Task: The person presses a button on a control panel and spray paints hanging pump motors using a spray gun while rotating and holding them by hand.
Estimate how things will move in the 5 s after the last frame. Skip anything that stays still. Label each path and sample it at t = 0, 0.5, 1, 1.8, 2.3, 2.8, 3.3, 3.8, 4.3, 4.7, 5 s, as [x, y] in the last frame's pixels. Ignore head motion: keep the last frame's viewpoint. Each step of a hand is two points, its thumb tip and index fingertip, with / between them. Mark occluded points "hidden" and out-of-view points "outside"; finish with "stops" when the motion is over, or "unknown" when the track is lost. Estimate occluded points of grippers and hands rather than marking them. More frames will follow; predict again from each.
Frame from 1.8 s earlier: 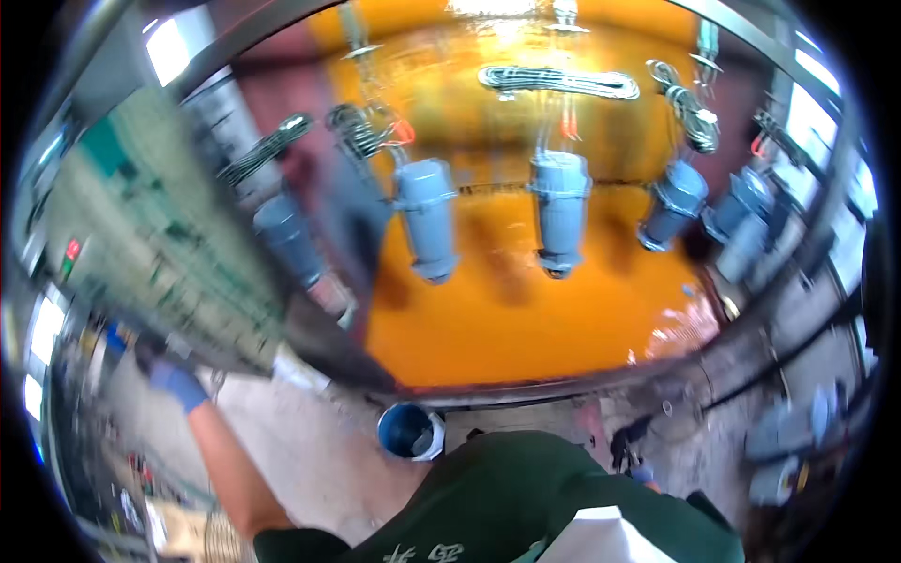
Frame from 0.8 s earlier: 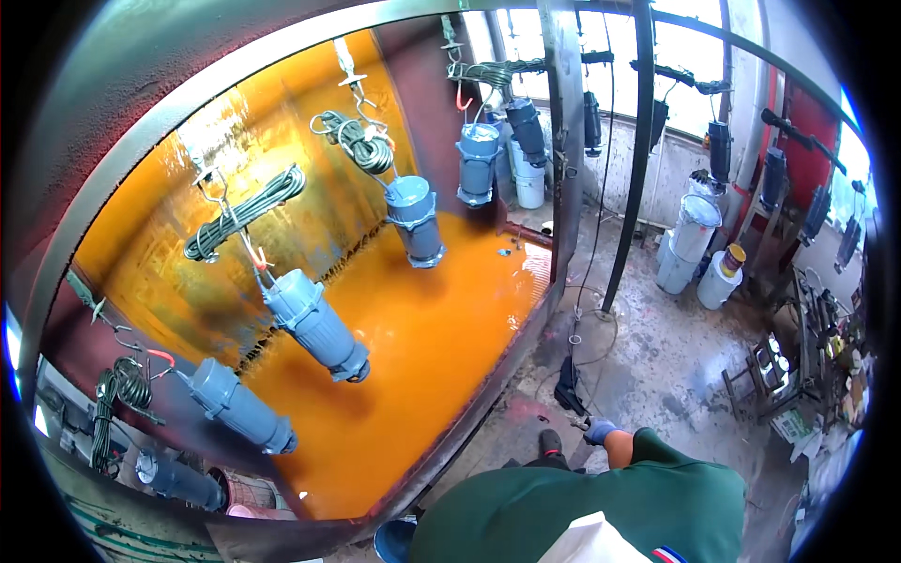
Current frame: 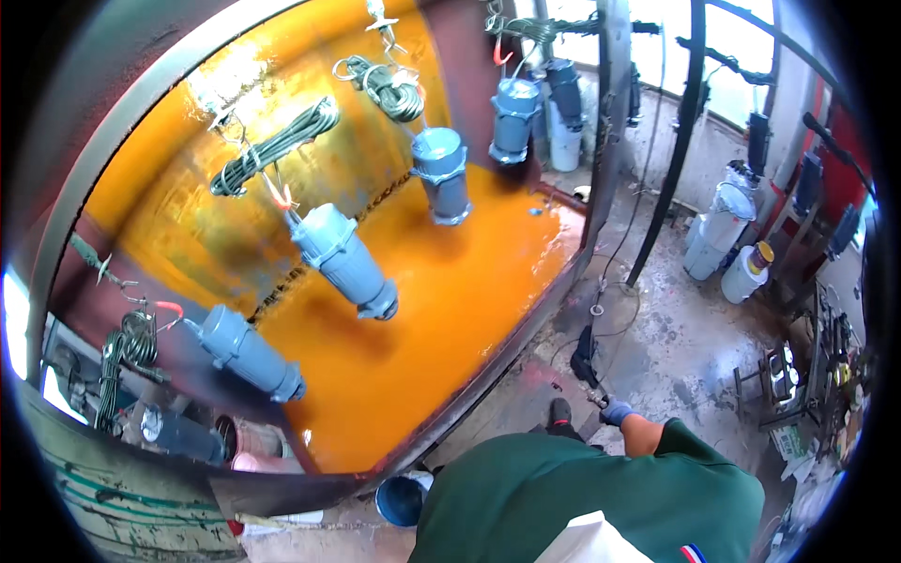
metal spray gun: [601, 401] [586, 347] [561, 268] [554, 215] [546, 226] [566, 226] [554, 243] [555, 239] [562, 224] [550, 230] [551, 224]
blue pump motor with coiled cable: [442, 176] [442, 176] [442, 176] [439, 169] [418, 193] [434, 188] [407, 201] [425, 197] [452, 180] [446, 170] [440, 170]
left hand: [363, 486]/[355, 478] [433, 520]/[427, 514] [428, 381]/[412, 367] [366, 166]/[360, 141] [387, 283]/[388, 282] [388, 99]/[382, 83] [373, 82]/[361, 78] [385, 79]/[376, 60] [383, 68]/[371, 61] [335, 81]/[327, 91] [297, 97]/[292, 110]
right hand: [602, 413]/[603, 406] [583, 357]/[590, 351] [564, 267]/[565, 262] [553, 225]/[557, 225] [554, 228]/[555, 227] [571, 235]/[570, 231] [561, 249]/[561, 244] [561, 240]/[564, 238] [564, 231]/[567, 233] [555, 230]/[556, 231] [555, 222]/[554, 224]

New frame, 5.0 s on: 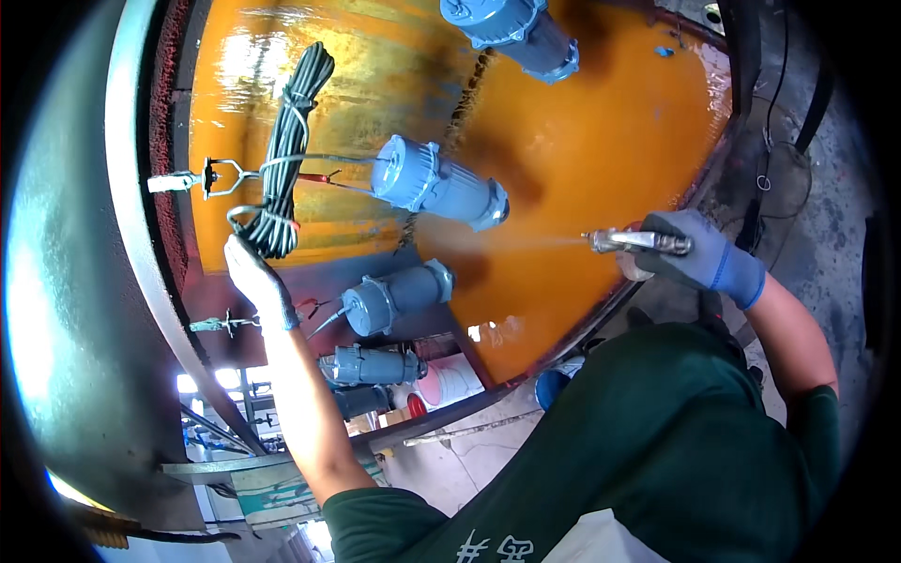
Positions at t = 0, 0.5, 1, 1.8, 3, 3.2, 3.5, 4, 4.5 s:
metal spray gun: [636, 243] [653, 192] [639, 222] [621, 227] [490, 87] [494, 122] [467, 116] [445, 110] [396, 93]
blue pump motor with coiled cable: [439, 184] [447, 179] [436, 185] [428, 202] [407, 210] [409, 252] stops
left hand: [234, 240]/[247, 232] [229, 263]/[211, 257] [269, 273]/[260, 255] [367, 314]/[344, 305] [300, 256]/[280, 263] [291, 254]/[285, 254] [374, 317]/[383, 312] [565, 418]/[571, 418] [570, 401]/[573, 402]
right hand: [643, 245]/[645, 236] [650, 223]/[655, 218] [647, 238]/[651, 223] [628, 238]/[632, 218] [508, 119]/[508, 103] [505, 131]/[499, 117] [475, 126]/[463, 111] [443, 113]/[432, 105] [405, 102]/[400, 97]

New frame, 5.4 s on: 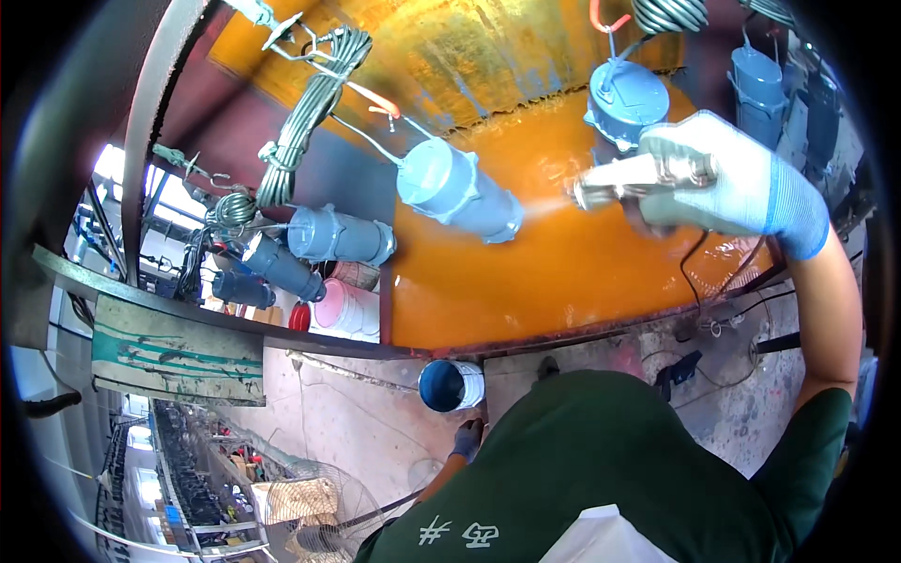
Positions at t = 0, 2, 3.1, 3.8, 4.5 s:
metal spray gun: [642, 179] [724, 304] [736, 324] [715, 312] [720, 289]
blue pump motor with coiled cable: [625, 108] [595, 129] [648, 153] [642, 150] [591, 141]
left hand: [479, 420]/[480, 422] [476, 92]/[462, 57] outside outside [419, 23]/[406, 13]
right hand: [649, 207]/[657, 189] [717, 314]/[721, 314] [742, 329]/[745, 329] [710, 323]/[713, 324] [714, 301]/[715, 295]

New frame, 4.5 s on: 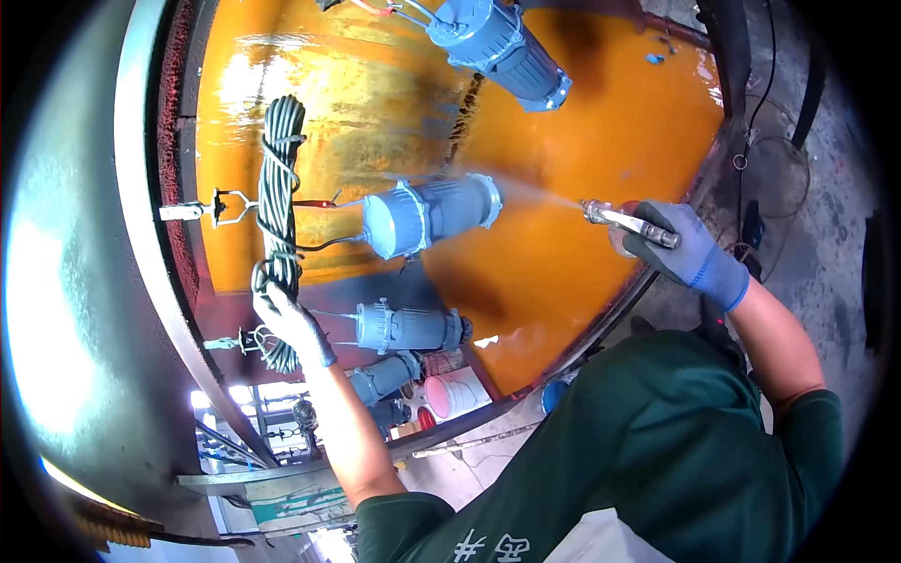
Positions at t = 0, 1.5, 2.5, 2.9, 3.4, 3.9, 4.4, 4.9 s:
metal spray gun: [629, 225] [620, 241] [596, 228] [601, 214] [589, 250] [558, 138] [550, 161] [485, 135]
blue pump motor with coiled cable: [429, 214] [411, 250] stops
left hand: [265, 283]/[260, 272] [320, 331]/[298, 330] [539, 411]/[538, 411] [555, 404]/[552, 404] [570, 404]/[570, 405] [578, 404]/[579, 404] [588, 403]/[591, 403] [594, 400]/[598, 400]
right hand: [628, 246]/[631, 233] [616, 259]/[623, 249] [596, 257]/[589, 235] [606, 243]/[603, 230] [600, 264]/[599, 247] [566, 162]/[565, 152] [562, 182]/[555, 167] [510, 160]/[499, 141]

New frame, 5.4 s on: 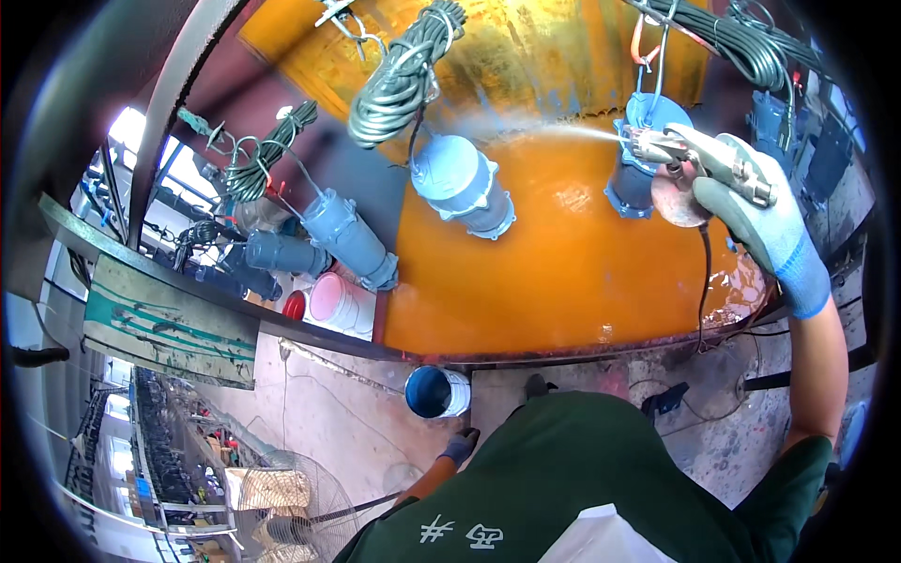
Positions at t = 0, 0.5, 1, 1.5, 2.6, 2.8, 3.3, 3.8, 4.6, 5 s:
metal spray gun: [693, 162] [665, 195] [647, 199] [645, 275] [700, 336] [692, 352] [678, 352] [715, 320] [701, 339] [687, 354]
blue pump motor with coiled cable: [646, 158] [646, 158] [646, 158] [646, 158] [616, 160] [616, 163] [622, 171] [684, 194] [679, 184] [735, 220]
left hand: [479, 431]/[477, 431] [473, 434]/[473, 436] [469, 432]/[468, 434] [468, 428]/[468, 430] [709, 103]/[741, 61] [723, 75]/[746, 54] [725, 57]/[739, 42] [636, 60]/[653, 27] [465, 41]/[450, 20] [555, 32]/outside
right hand: [695, 194]/[684, 166] [679, 220]/[659, 193] [654, 223]/[631, 184] [639, 298]/[641, 292] [692, 344]/[698, 335] [696, 355]/[699, 349] [673, 367]/[677, 360] [708, 330]/[709, 322] [697, 352]/[704, 337] [688, 367]/[690, 359]

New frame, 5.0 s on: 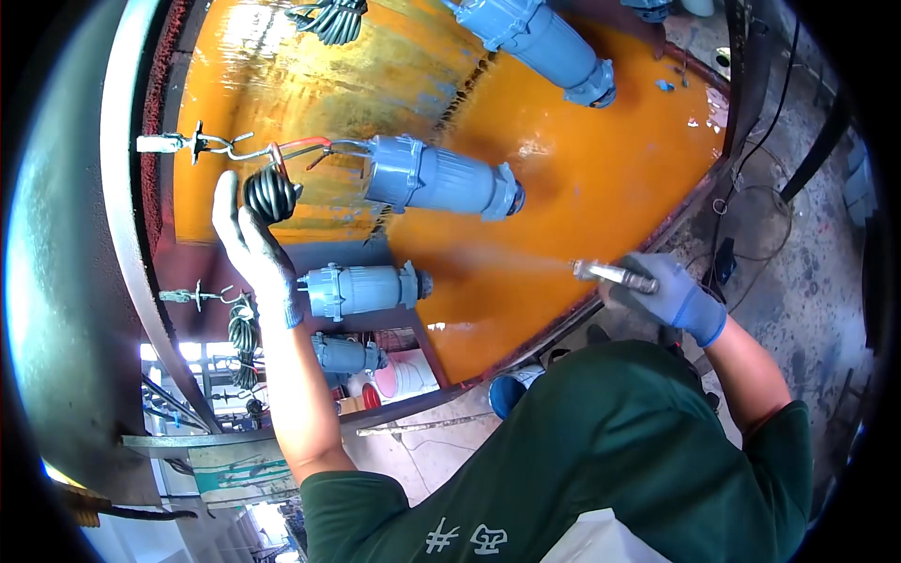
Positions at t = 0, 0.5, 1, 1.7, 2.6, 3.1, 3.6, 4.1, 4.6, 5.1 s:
metal spray gun: [614, 276] [627, 236] [600, 239] [594, 286] [587, 245] [594, 241] [573, 269] [566, 216] [568, 261] [567, 252]
blue pump motor with coiled cable: [443, 180] [413, 198] [390, 215] [390, 215] [390, 215] [380, 236] [371, 236] [374, 228] [385, 232] [386, 238]
left hand: [242, 208]/[226, 178] [238, 253]/[238, 236] [307, 295]/[299, 287] [504, 406]/[501, 405] [434, 308]/[423, 291] [288, 161]/[280, 138] [261, 290]/[244, 273] [259, 299]/[243, 287] [261, 305]/[240, 305] [444, 384]/[449, 386]
right hand: [623, 289]/[624, 277] [623, 255]/[626, 248] [602, 258]/[607, 248] [604, 294]/[604, 281] [588, 262]/[599, 256] [593, 255]/[602, 250] [578, 282]/[578, 267] [567, 238]/[567, 223] [579, 271]/[577, 259] [567, 266]/[578, 261]

